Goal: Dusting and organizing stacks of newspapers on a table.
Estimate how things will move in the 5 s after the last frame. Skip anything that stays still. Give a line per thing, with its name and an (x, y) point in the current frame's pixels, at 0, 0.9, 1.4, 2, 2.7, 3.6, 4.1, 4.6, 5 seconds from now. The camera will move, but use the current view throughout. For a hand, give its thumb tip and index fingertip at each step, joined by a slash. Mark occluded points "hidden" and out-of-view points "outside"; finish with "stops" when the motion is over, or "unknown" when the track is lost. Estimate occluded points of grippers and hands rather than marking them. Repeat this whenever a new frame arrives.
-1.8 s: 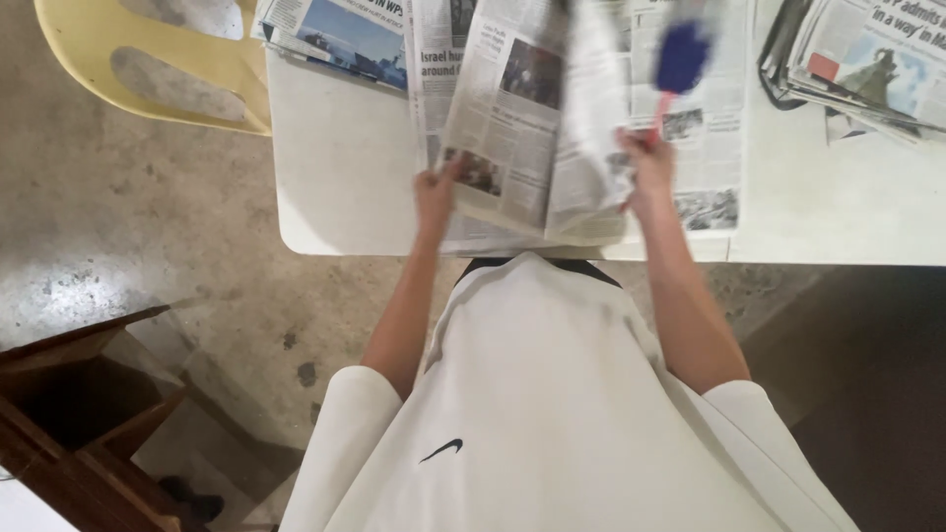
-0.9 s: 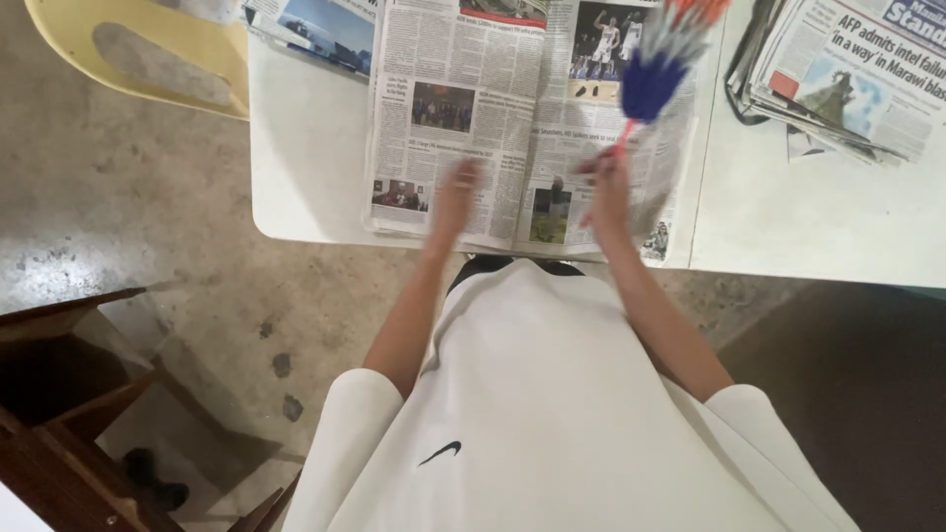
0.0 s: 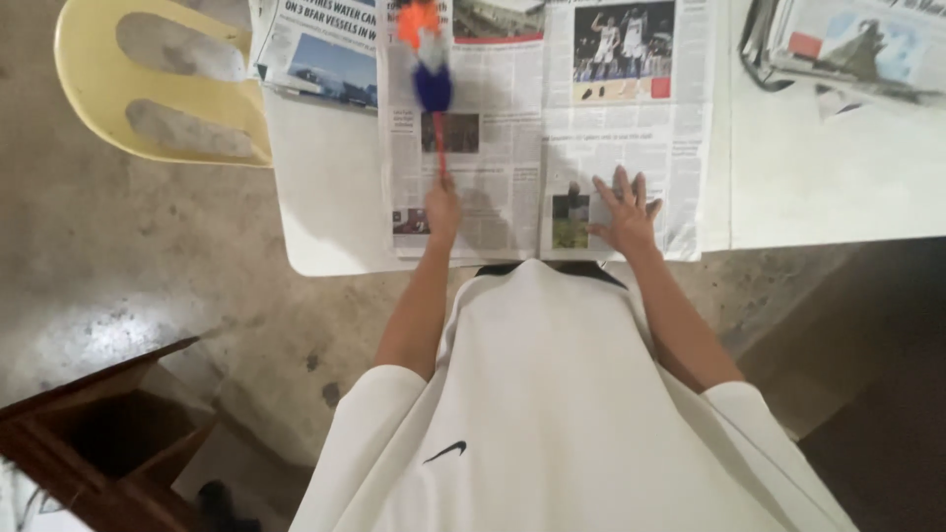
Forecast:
orange, black and blue feather duster: (430, 71) (502, 160) (487, 169) (576, 139) (596, 144) (575, 82) (644, 92) (657, 167) (637, 153)
left hand: (449, 178)/(444, 172) (431, 238)/(432, 238) (432, 253)/(433, 257) (549, 239)/(545, 238) (498, 209)/(498, 210) (532, 216)/(539, 194) (545, 219)/(551, 203) (582, 241)/(592, 223) (580, 228)/(587, 217)
right hand: (590, 230)/(595, 180) (604, 221)/(607, 163) (622, 212)/(632, 160) (551, 208)/(552, 209) (625, 213)/(629, 203) (632, 128)/(635, 121) (669, 157)/(672, 156) (674, 237)/(667, 241) (626, 223)/(631, 233)

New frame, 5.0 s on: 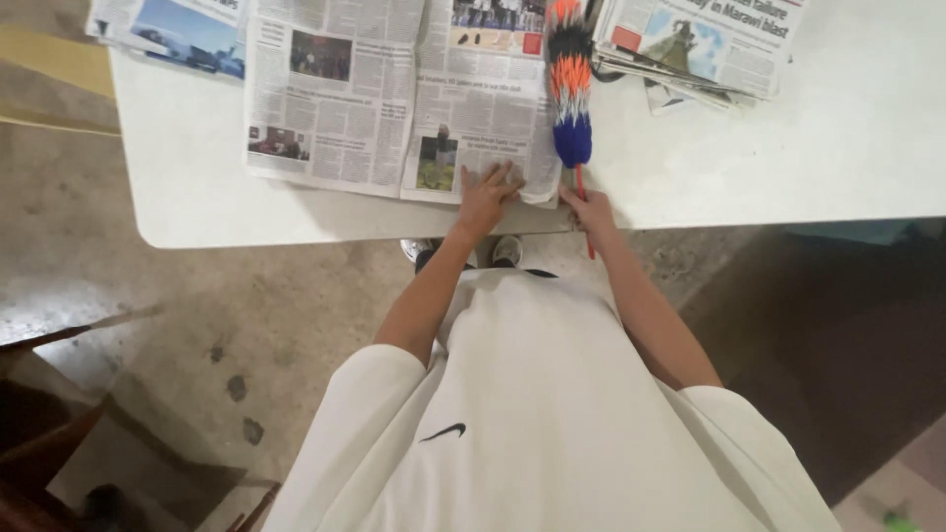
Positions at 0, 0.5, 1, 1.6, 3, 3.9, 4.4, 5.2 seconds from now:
orange, black and blue feather duster: (572, 121) (546, 90) (595, 119) (612, 96) (326, 126) (421, 70) (458, 76) (550, 134)
newspaper with 'Troops arrest Marawi bomb attack suspect' headline: (414, 71) (402, 75) (433, 83) (437, 101) (449, 78) stops
left hand: (520, 193)/(526, 184) (527, 187)/(519, 175) (340, 122)/(338, 120) (305, 183)/(305, 173) (348, 224)/(355, 219) (444, 167)/(452, 159) (438, 207)/(441, 179) (434, 197)/(427, 168)
right hand: (563, 190)/(567, 202) (527, 174)/(536, 183) (572, 194)/(581, 199) (566, 165)/(554, 164) (504, 190)/(516, 152) (438, 181)/(437, 176) (544, 147)/(547, 154) (623, 225)/(620, 220)

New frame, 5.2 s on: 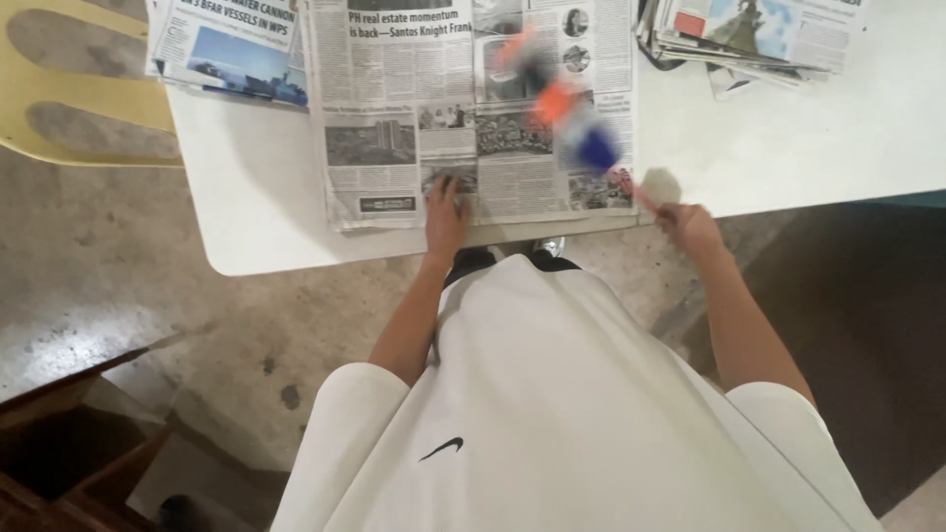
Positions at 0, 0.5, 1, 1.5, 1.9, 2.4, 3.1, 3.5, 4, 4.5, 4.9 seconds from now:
orange, black and blue feather duster: (582, 134) (617, 84) (635, 53) (637, 28) (452, 135) (509, 47) (604, 72) stops
newspaper with 'Troops arrest Marawi bomb attack suspect' headline: (476, 92) (476, 92) (492, 90) (428, 117) (413, 125) (412, 134) (416, 123) (423, 123) (504, 89) (515, 64) (444, 122)
left hand: (466, 206)/(458, 178) (564, 212)/(568, 181) (599, 190)/(605, 177) (400, 178)/(398, 181) (345, 232)/(331, 241) (318, 234)/(292, 238) (316, 197)/(313, 196) (306, 173)/(330, 176) (471, 183)/(452, 129) (457, 113)/(451, 108) (395, 165)/(382, 175)
right hand: (664, 222)/(661, 217) (664, 193)/(665, 191) (643, 182)/(640, 179) (630, 159)/(622, 169) (551, 194)/(551, 184) (556, 151)/(549, 166) (592, 182)/(597, 192) (483, 160)/(512, 135) (535, 153)/(556, 143) (571, 97)/(613, 70) (513, 175)/(518, 155)

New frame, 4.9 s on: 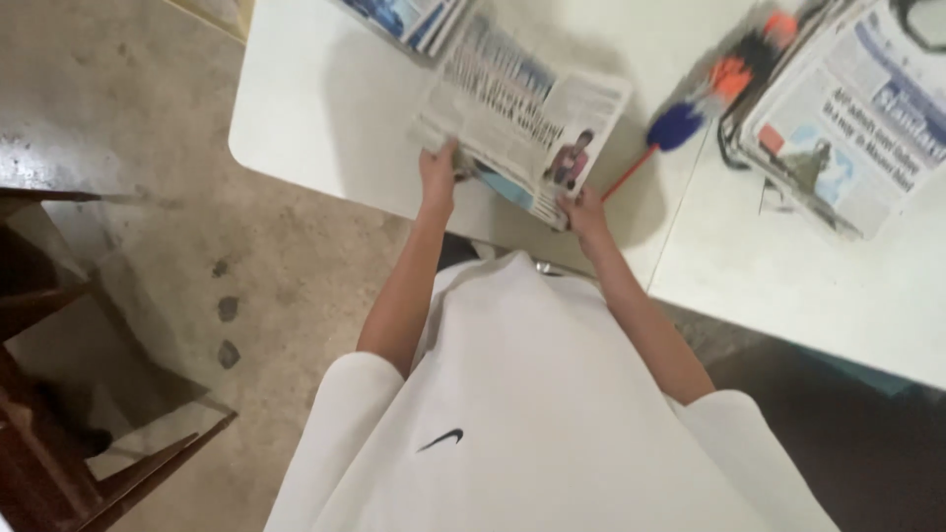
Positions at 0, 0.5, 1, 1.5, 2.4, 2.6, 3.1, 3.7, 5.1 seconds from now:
orange, black and blue feather duster: (692, 112) (692, 112) (692, 112) (692, 112) (692, 112) (692, 112) (692, 112) (692, 112) (585, 144)
newspaper with 'Troops arrest Marawi bomb attack suspect' headline: (522, 118) (432, 18) outside outside stops
newspaper with 'AFP admits intel failure' headline: (854, 130) (854, 130) (854, 130) (854, 130) (854, 130) (854, 130) (828, 195) (663, 101) (571, 107)
left hand: (459, 135)/(441, 138) (334, 29)/(332, 22) (334, 10)/outside (409, 129)/(404, 89) (724, 195)/(757, 174) (718, 202)/(764, 175) (782, 187)/(773, 182) (556, 110)/(531, 76) (473, 139)/(474, 138)
right hand: (558, 197)/(570, 182) (481, 112)/(482, 96) (404, 39)/(439, 34) (491, 159)/(488, 155) (801, 282)/(828, 267) (791, 277)/(842, 245) (840, 274)/(841, 265) (709, 172)/(692, 163) (631, 247)/(633, 230)

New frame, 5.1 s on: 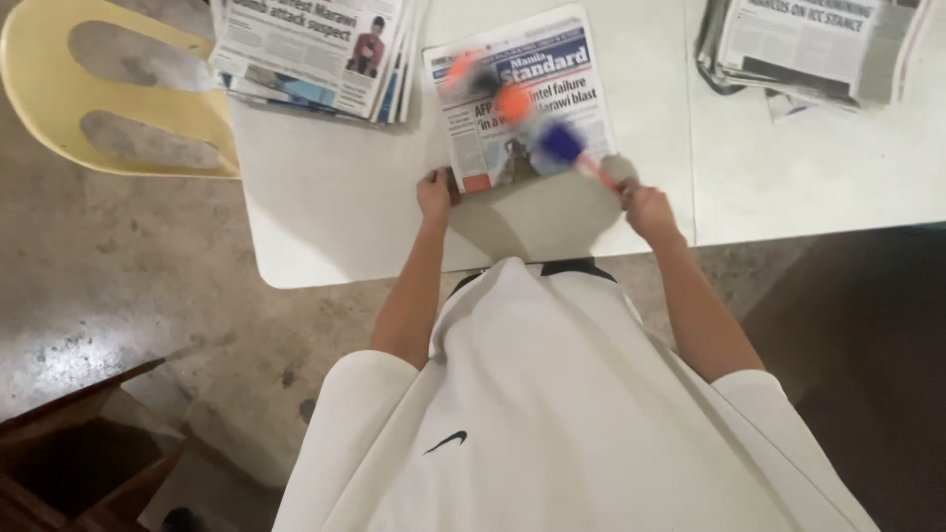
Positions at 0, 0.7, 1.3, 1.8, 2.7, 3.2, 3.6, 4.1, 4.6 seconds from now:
orange, black and blue feather duster: (544, 132) (662, 102) (662, 102) (662, 102) (662, 102) (662, 102) (662, 102) (660, 112) (532, 130)
newspaper with 'AFP admits intel failure' headline: (520, 103) (539, 94) (532, 96) (541, 117) (588, 116) (617, 25) (612, 18) (542, 75) (545, 78)
left hand: (442, 170)/(442, 168) (492, 150)/(488, 148) (508, 159)/(501, 157) (522, 163)/(516, 164) (584, 153)/(566, 131) (595, 68)/(615, 51) (499, 15)/(504, 3) (504, 193)/(501, 153) (498, 213)/(486, 169)
right hand: (631, 208)/(626, 191) (562, 123)/(564, 121) (516, 119)/(519, 118) (522, 138)/(527, 133) (617, 69)/(624, 69) (676, 27)/(668, 11) (670, 163)/(701, 140) (636, 204)/(647, 201) (624, 189)/(610, 176)

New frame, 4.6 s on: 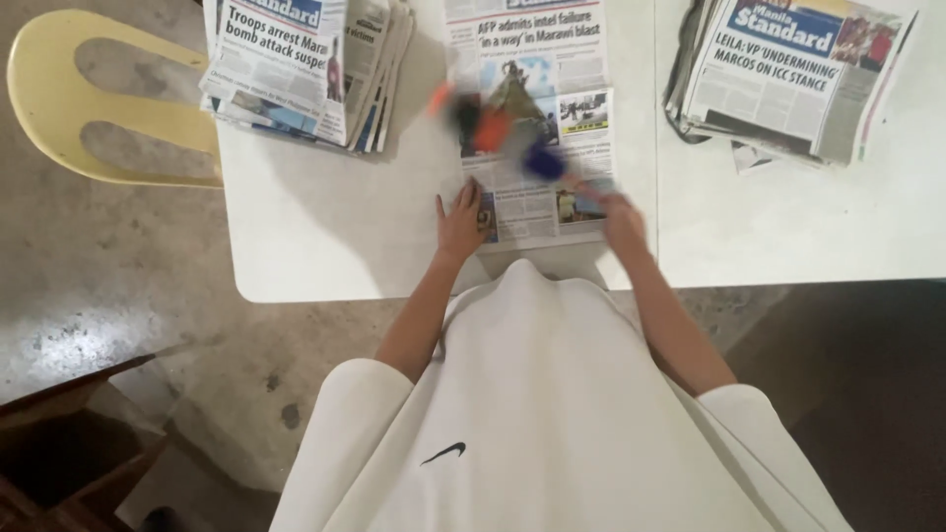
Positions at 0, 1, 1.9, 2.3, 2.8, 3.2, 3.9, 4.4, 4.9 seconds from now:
orange, black and blue feather duster: (526, 152) (529, 132) (700, 109) (505, 96) (590, 71) (592, 92) (590, 105) (556, 70) (457, 92)
newspaper with 'AFP admits intel failure' headline: (532, 106) (532, 106) (532, 106) (532, 106) (532, 106) (532, 106) (485, 89) (480, 103) (398, 95)
left hand: (491, 230)/(480, 187) (480, 223)/(493, 211) (483, 222)/(485, 202) (532, 222)/(544, 194) (568, 217)/(561, 194) (561, 218)/(555, 196) (545, 199)/(539, 197) (385, 166)/(378, 162) (295, 200)/(297, 204)
right hand: (615, 212)/(601, 198) (590, 198)/(594, 204) (689, 213)/(679, 220) (598, 172)/(594, 163) (626, 180)/(621, 187) (623, 199)/(614, 211) (621, 209)/(615, 221) (565, 193)/(581, 194) (532, 203)/(540, 180)

